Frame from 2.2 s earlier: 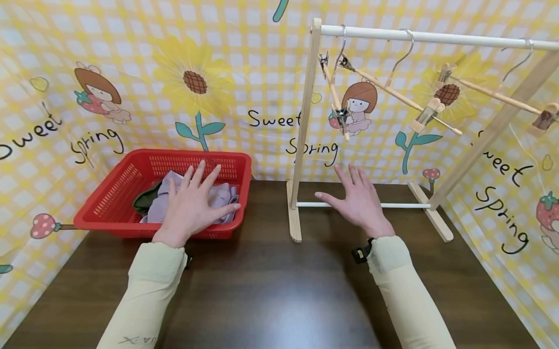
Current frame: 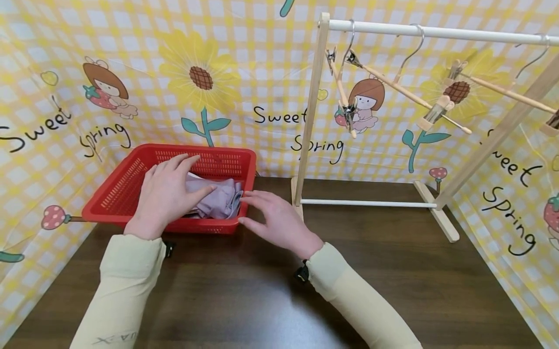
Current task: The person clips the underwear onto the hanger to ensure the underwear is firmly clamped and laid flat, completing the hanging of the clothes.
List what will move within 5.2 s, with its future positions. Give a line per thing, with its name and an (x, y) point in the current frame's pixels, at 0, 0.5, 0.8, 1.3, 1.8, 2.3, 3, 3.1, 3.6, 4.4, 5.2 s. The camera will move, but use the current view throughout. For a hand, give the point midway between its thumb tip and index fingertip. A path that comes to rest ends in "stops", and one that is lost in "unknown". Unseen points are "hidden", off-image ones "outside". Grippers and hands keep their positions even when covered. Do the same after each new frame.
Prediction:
lilac underwear: (210, 199) (210, 199) (210, 199) (210, 199) (210, 199) (210, 199) (210, 199) (210, 199) (210, 199) (218, 187) (256, 184)
left hand: (199, 172) (191, 155) (187, 148) (195, 142) (207, 154) (221, 177) (225, 184) (226, 186) (220, 190) (217, 164) (240, 160)
right hand: (232, 209) (223, 220) (223, 221) (223, 222) (224, 222) (224, 223) (223, 223) (224, 223) (223, 223) (224, 222) (248, 190)

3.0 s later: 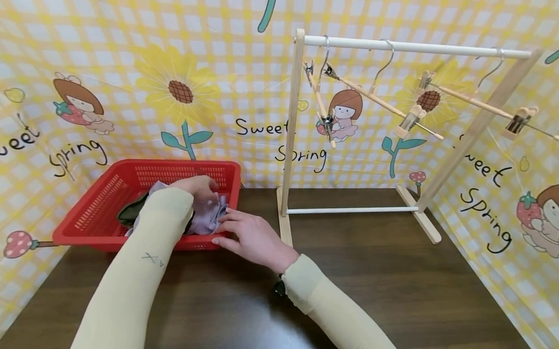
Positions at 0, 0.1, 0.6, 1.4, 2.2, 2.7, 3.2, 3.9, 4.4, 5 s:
lilac underwear: (201, 214) (201, 214) (201, 214) (192, 204) (209, 209) (241, 215) (250, 208) (268, 217) (268, 229) (283, 219)
left hand: (209, 196) (210, 198) (203, 203) (200, 176) (222, 172) (242, 172) (258, 173) (276, 181) (286, 193) (268, 176)
right hand: (207, 238) (208, 238) (207, 238) (208, 236) (232, 202) (240, 200) (244, 207) (284, 202) (274, 203) (301, 186)

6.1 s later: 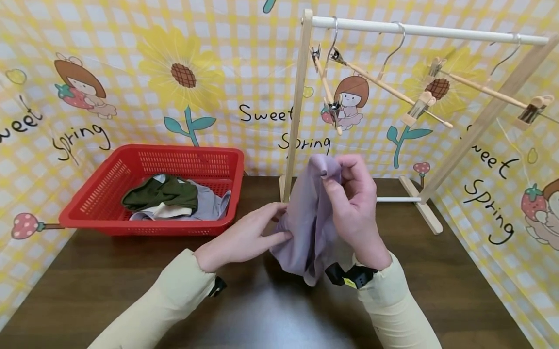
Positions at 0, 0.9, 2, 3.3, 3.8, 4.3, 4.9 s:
lilac underwear: (307, 221) (282, 212) (278, 245) (298, 276) (304, 271) (304, 270) (287, 269)
left hand: (281, 221) (244, 194) (238, 193) (253, 228) (263, 226) (263, 329) (231, 291)
right hand: (319, 170) (326, 168) (348, 176) (310, 199) (317, 209) (337, 298) (313, 314)

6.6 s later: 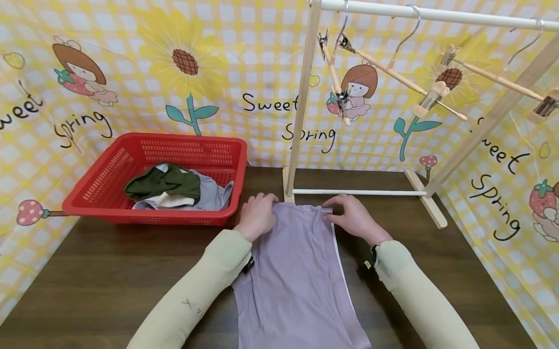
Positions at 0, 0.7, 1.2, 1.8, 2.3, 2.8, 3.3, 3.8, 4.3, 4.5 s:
lilac underwear: (295, 276) (298, 263) (298, 268) (302, 265) stops
left hand: (266, 206) (258, 188) (269, 202) (271, 232) (265, 277) (280, 221) (285, 144) (290, 127) stops
right hand: (314, 211) (326, 194) (312, 215) (316, 240) (324, 269) (319, 255) (318, 252) (316, 249) (334, 218) (350, 199)

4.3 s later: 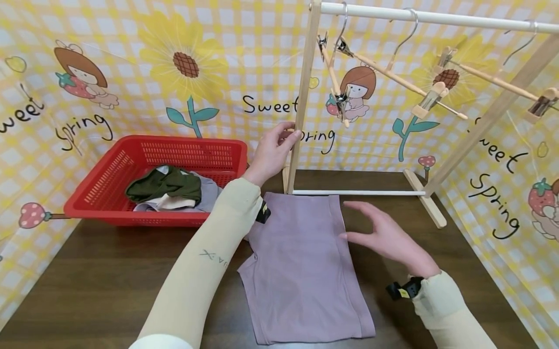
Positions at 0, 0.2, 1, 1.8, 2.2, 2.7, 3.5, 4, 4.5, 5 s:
wooden clip hanger: (496, 80) (496, 80) (496, 80) (496, 80) (497, 79) (499, 78) (497, 80) (497, 78) (496, 84) (466, 108)
right hand: (334, 218) (350, 199) (423, 127) (507, 48) (501, 53) (494, 73) (492, 79) (492, 72) (487, 74) (460, 101)

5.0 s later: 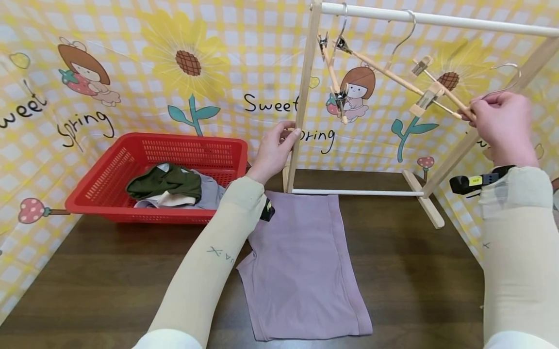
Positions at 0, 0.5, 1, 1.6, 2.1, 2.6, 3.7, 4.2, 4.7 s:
wooden clip hanger: (465, 110) (453, 123) (433, 139) (409, 158) (384, 185) (360, 218) (354, 252) stops
left hand: (290, 128) (290, 128) (289, 128) (290, 128) (290, 128) (290, 128) (290, 127) (288, 143) (313, 201)
right hand: (459, 102) (443, 115) (423, 134) (406, 152) (384, 179) (362, 212) (357, 244) (368, 247) (368, 228)

